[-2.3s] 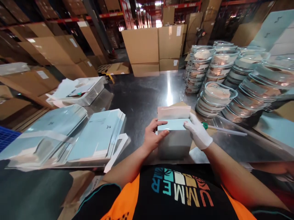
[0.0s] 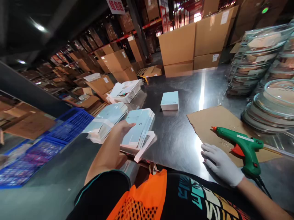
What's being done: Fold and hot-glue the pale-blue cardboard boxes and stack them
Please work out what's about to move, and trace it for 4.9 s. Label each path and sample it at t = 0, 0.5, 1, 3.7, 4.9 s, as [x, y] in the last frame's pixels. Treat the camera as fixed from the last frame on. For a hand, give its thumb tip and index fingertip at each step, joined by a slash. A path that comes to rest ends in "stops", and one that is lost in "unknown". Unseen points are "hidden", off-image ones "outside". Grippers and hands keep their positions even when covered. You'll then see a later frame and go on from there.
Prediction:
pale-blue cardboard box: [137, 127] [160, 126] [205, 138] [208, 153] [216, 154]
green hot glue gun: [241, 144] [241, 144] [241, 144] [251, 152] [277, 152]
left hand: [135, 124]/[130, 122] [152, 115]/[150, 116] [199, 139]/[176, 112] [199, 134]/[192, 123] [206, 155]/[209, 147]
right hand: [205, 157]/[199, 155] [202, 148]/[198, 137] [228, 166]/[217, 130] [257, 144]/[257, 155] [234, 161]/[228, 146]

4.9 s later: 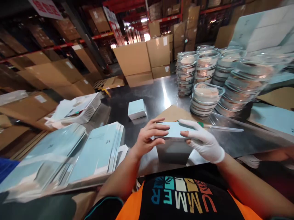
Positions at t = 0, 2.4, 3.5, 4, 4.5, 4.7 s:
pale-blue cardboard box: [174, 139] [167, 142] [165, 143] [157, 141] [161, 144] [158, 146]
green hot glue gun: [201, 125] [192, 126] [182, 136] [199, 124] [194, 128] [194, 128]
left hand: [167, 143]/[169, 136] [159, 149]/[153, 138] [169, 138]/[163, 130] [158, 134]/[154, 126] [161, 142]/[160, 131] [160, 148]/[154, 137]
right hand: [186, 140]/[179, 131] [184, 131]/[183, 124] [178, 142]/[180, 144] [196, 123]/[194, 128] [177, 126]/[175, 119] [176, 144]/[178, 128]

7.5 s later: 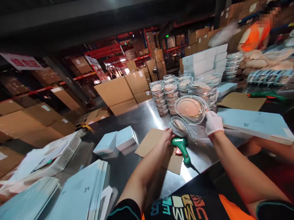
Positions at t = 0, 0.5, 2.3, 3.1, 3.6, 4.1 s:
clear oval pouch with beige pads: [191, 110] [172, 144] [166, 148] [167, 158] [164, 161] [166, 162]
left hand: [174, 123]/[172, 126] [167, 141]/[163, 129] [151, 135]/[159, 135] [157, 158]/[158, 152] [153, 163]/[156, 155] unknown

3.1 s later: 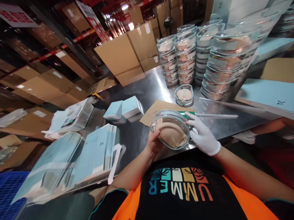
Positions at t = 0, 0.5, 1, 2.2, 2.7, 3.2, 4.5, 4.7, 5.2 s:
clear oval pouch with beige pads: [171, 130] [168, 133] [170, 134] [173, 147] [173, 147] [162, 139] [164, 144] [168, 144] [162, 141]
white oval beauty card: hidden hidden hidden hidden hidden hidden [174, 143] [169, 144] [162, 141]
right hand: [189, 129]/[182, 122] [181, 130]/[179, 126] [182, 130]/[179, 130] [177, 138]/[177, 142] [187, 140]/[190, 148] unknown

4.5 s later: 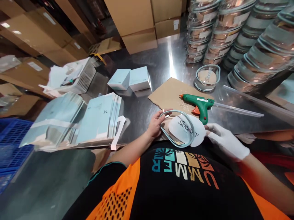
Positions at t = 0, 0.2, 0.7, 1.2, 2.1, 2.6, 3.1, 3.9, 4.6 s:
clear oval pouch with beige pads: [176, 128] [181, 130] [176, 125] [172, 114] [167, 132] [172, 137] [172, 136] [181, 142] [179, 135]
white oval beauty card: [187, 130] [182, 129] [176, 125] hidden hidden hidden hidden hidden hidden
left hand: [166, 115]/[167, 111] [168, 114]/[170, 112] [165, 110]/[166, 108] [143, 101]/[164, 108] [159, 115]/[169, 114] [162, 120]/[172, 118] [163, 119]/[171, 117] [181, 125]/[189, 115] [183, 123]/[184, 116]
right hand: [202, 131]/[200, 130] [195, 132]/[198, 136] [189, 134]/[184, 131] [187, 124]/[184, 127] [181, 120]/[175, 121] [184, 128]/[186, 130] [197, 133]/[197, 135] unknown

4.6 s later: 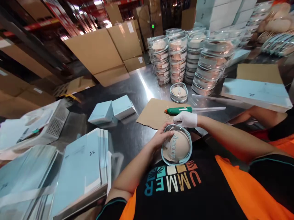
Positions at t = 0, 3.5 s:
clear oval pouch with beige pads: [176, 145] [179, 78]
pale-blue cardboard box: [79, 171] [152, 120]
left hand: [176, 133]/[174, 127] [152, 126]/[131, 111]
right hand: [174, 127]/[179, 127] [161, 112]/[155, 104]

